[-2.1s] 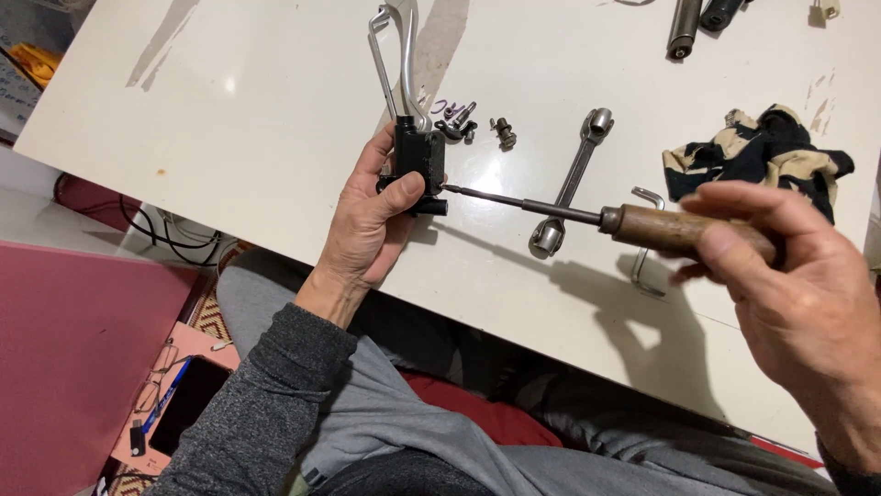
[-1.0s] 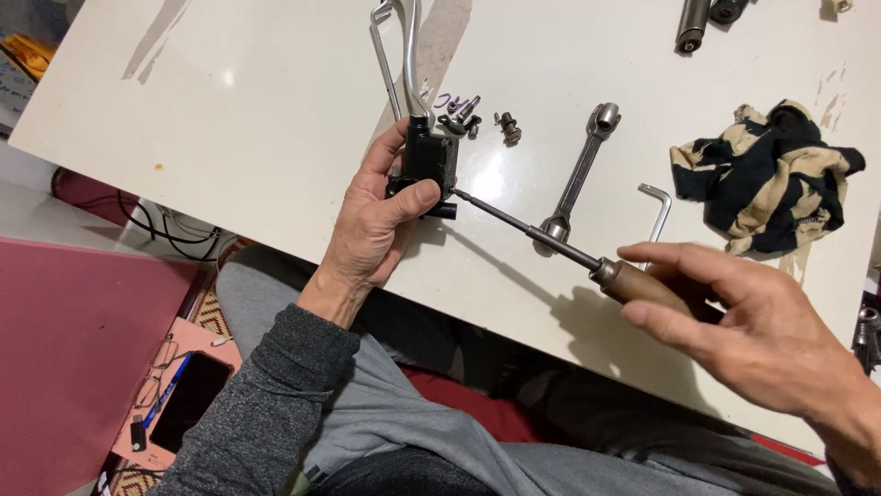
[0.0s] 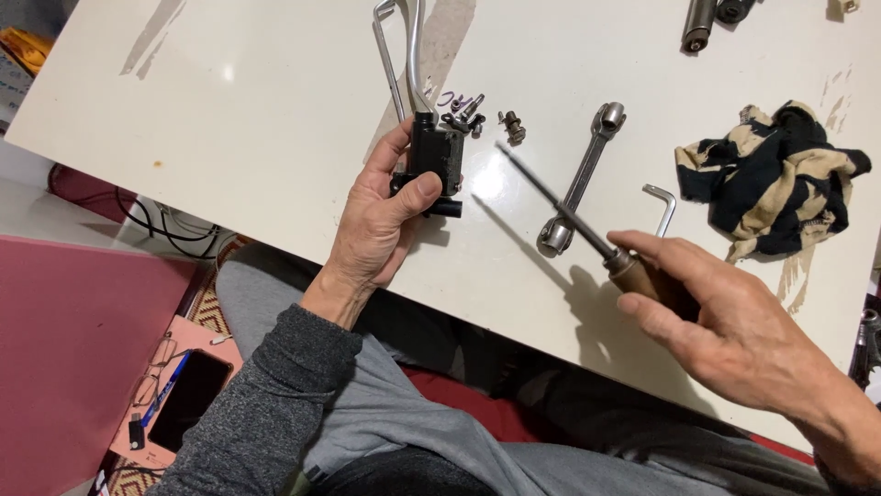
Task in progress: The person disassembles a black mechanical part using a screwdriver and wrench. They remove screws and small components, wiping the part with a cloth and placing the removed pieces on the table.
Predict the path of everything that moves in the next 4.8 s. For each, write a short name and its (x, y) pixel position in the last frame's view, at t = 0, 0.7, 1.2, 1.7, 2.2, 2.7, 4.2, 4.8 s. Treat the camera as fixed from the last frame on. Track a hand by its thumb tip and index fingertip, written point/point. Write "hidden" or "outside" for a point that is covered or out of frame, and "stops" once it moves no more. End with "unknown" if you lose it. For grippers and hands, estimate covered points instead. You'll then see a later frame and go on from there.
black brake master cylinder body: (434, 165) (436, 163) (430, 160) (431, 163) (432, 164) (440, 170) (451, 172) (455, 175)
wooden-handled screwdriver: (608, 254) (640, 222) (588, 268) (586, 273) (586, 274) (604, 266) (616, 262) (617, 255)
small cover screw: (458, 186) (462, 179) (455, 180) (456, 185) (456, 187) (464, 194) (471, 197) (474, 202)
black rectangular reservoir cover: (456, 163) (455, 159) (451, 157) (453, 160) (454, 161) (465, 169) (476, 173) (480, 176)
left hand: (435, 180)/(422, 119) (425, 168)/(430, 121) (421, 183)/(422, 122) (429, 188)/(423, 121) (428, 191)/(424, 122) (442, 203)/(433, 124) (453, 204)/(446, 127) (456, 208)/(448, 129)
right hand: (629, 302)/(610, 235) (625, 254)/(639, 225) (624, 310)/(593, 259) (618, 313)/(590, 265) (627, 315)/(592, 265) (627, 306)/(618, 257) (596, 271)/(606, 258) (591, 254)/(600, 250)

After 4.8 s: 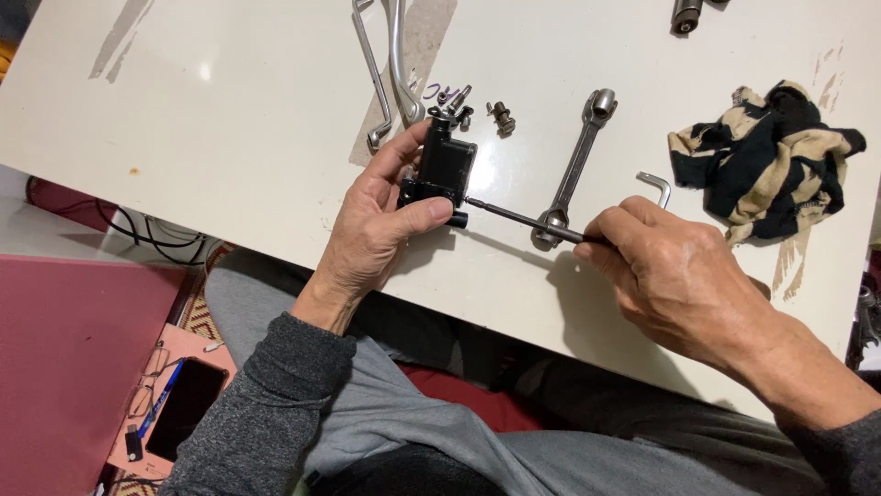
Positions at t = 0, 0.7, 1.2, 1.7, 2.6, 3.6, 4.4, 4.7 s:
black brake master cylinder body: (443, 172) (446, 172) (445, 172) (447, 173) (448, 174) (449, 175) (448, 173) (471, 190)
wooden-handled screwdriver: (613, 248) (619, 242) (621, 242) (631, 235) (629, 241) (625, 248) (590, 231) (555, 229)
small cover screw: (465, 198) (467, 200) (468, 200) (468, 199) (471, 200) (471, 202) (475, 197) (503, 211)
black rectangular reservoir cover: (469, 172) (472, 172) (471, 171) (472, 172) (474, 173) (475, 175) (474, 171) (498, 188)
left hand: (446, 207)/(434, 125) (450, 207)/(436, 126) (450, 205)/(437, 125) (450, 206)/(436, 125) (453, 207)/(436, 127) (454, 209)/(439, 129) (452, 207)/(433, 123) (478, 221)/(462, 140)
right hand: (586, 248)/(596, 243) (576, 241)/(575, 221) (574, 240)/(576, 218) (575, 231)/(599, 220) (567, 236)/(574, 215) (559, 242)/(559, 216) (536, 222)/(537, 239) (506, 221)/(511, 241)

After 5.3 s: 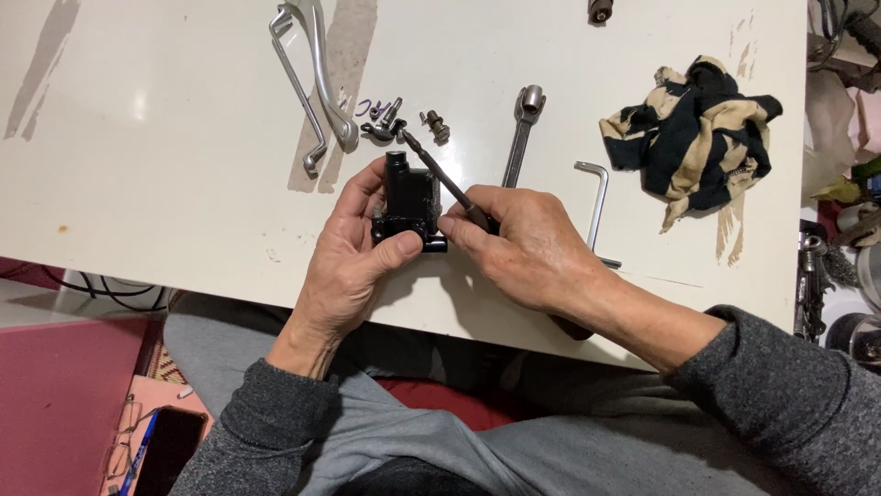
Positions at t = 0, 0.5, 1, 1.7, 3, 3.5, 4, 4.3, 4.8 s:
black brake master cylinder body: (409, 203) (408, 203) (410, 202) (376, 181) (383, 190) (384, 192) (390, 193) (401, 200) (398, 199)
wooden-handled screwdriver: (489, 226) (486, 222) (485, 227) (483, 150) (573, 192) (564, 196) stops
small cover screw: (442, 218) (442, 214) (444, 216) hidden (409, 127) stops
double-ended socket wrench: (515, 163) (515, 163) (515, 163) (515, 163) (515, 163) (510, 167) (535, 170) stops
black rectangular reservoir cover: (436, 197) (437, 195) (437, 196) (395, 171) (398, 180) (401, 181) (415, 186) (430, 190) (437, 193)
left hand: (416, 236)/(397, 160) (417, 236)/(400, 160) (416, 233)/(401, 159) (367, 201)/(361, 151) (374, 210)/(371, 153) (374, 210)/(372, 157) (391, 222)/(379, 154) (411, 234)/(391, 157) (410, 232)/(389, 154)
right hand: (445, 219)/(450, 241) (441, 213)/(453, 245) (445, 222)/(455, 251) (445, 143)/(445, 154) (556, 140)/(565, 106) (491, 182)/(507, 156) (499, 185)/(507, 164) (422, 206)/(425, 176) (431, 209)/(424, 184)

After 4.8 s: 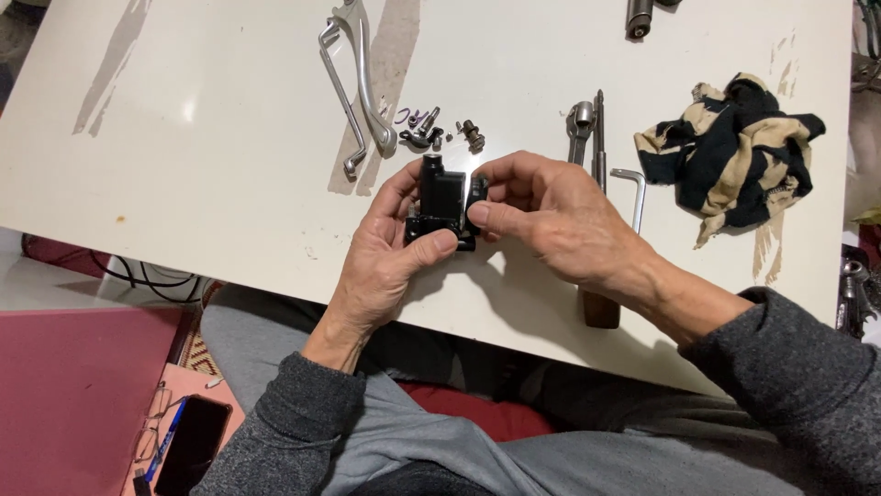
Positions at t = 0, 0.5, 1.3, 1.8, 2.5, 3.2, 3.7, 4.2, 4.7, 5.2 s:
black brake master cylinder body: (440, 204) (427, 201) (426, 190) (439, 186) (440, 192) (425, 188) (407, 181) (428, 186) (474, 206) (500, 196)
black rectangular reservoir cover: (478, 200) (508, 200) (507, 194) (508, 198) (508, 198) (508, 198) (508, 198) (508, 198) hidden hidden
black and beige striped cloth: (731, 154) (731, 154) (731, 154) (731, 154) (726, 151) (737, 140) (697, 152) (687, 158) (718, 163) (718, 163)
left hand: (452, 236)/(432, 161) (397, 196)/(423, 167) (427, 226)/(417, 157) (452, 236)/(417, 148) (451, 239)/(425, 153) (402, 195)/(426, 163) (390, 201)/(397, 145) (414, 216)/(416, 152) (469, 249)/(463, 171) (475, 227)/(474, 181)
right hand: (474, 214)/(467, 191) (504, 214)/(508, 185) (504, 204)/(510, 174) (522, 180)/(525, 157) (707, 147)/(770, 102) (795, 94)/(797, 85) (713, 135)/(729, 126) (651, 132)/(669, 96) (496, 199)/(497, 182) (512, 221)/(515, 179)

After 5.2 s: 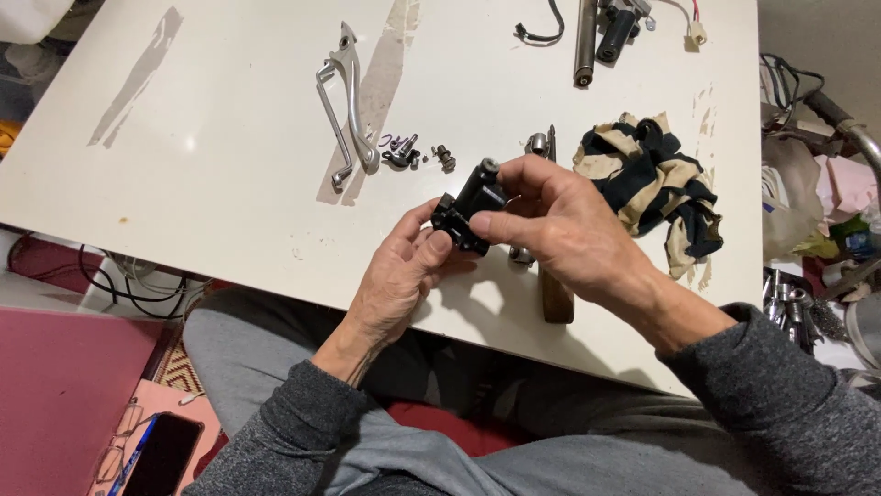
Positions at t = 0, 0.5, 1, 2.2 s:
black brake master cylinder body: (469, 208) (451, 218) (478, 206) (476, 255)
left hand: (448, 234)/(450, 200) (451, 236)/(431, 185) (450, 234)/(442, 197) (452, 251)/(478, 220)
right hand: (477, 225)/(481, 193) (462, 240)/(457, 199) (508, 189)/(494, 187) (479, 222)/(467, 201)

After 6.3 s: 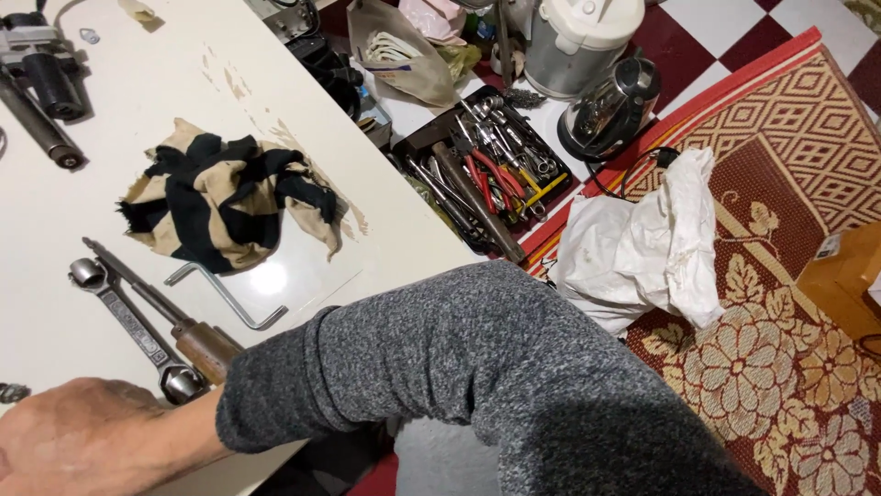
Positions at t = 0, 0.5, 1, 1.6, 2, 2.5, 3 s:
small black rubber boot: hidden hidden (22, 441) outside outside outside outside
right hand: outside/(15, 483) outside (26, 442)/(42, 435) (9, 450)/outside outside outside (2, 395)/outside

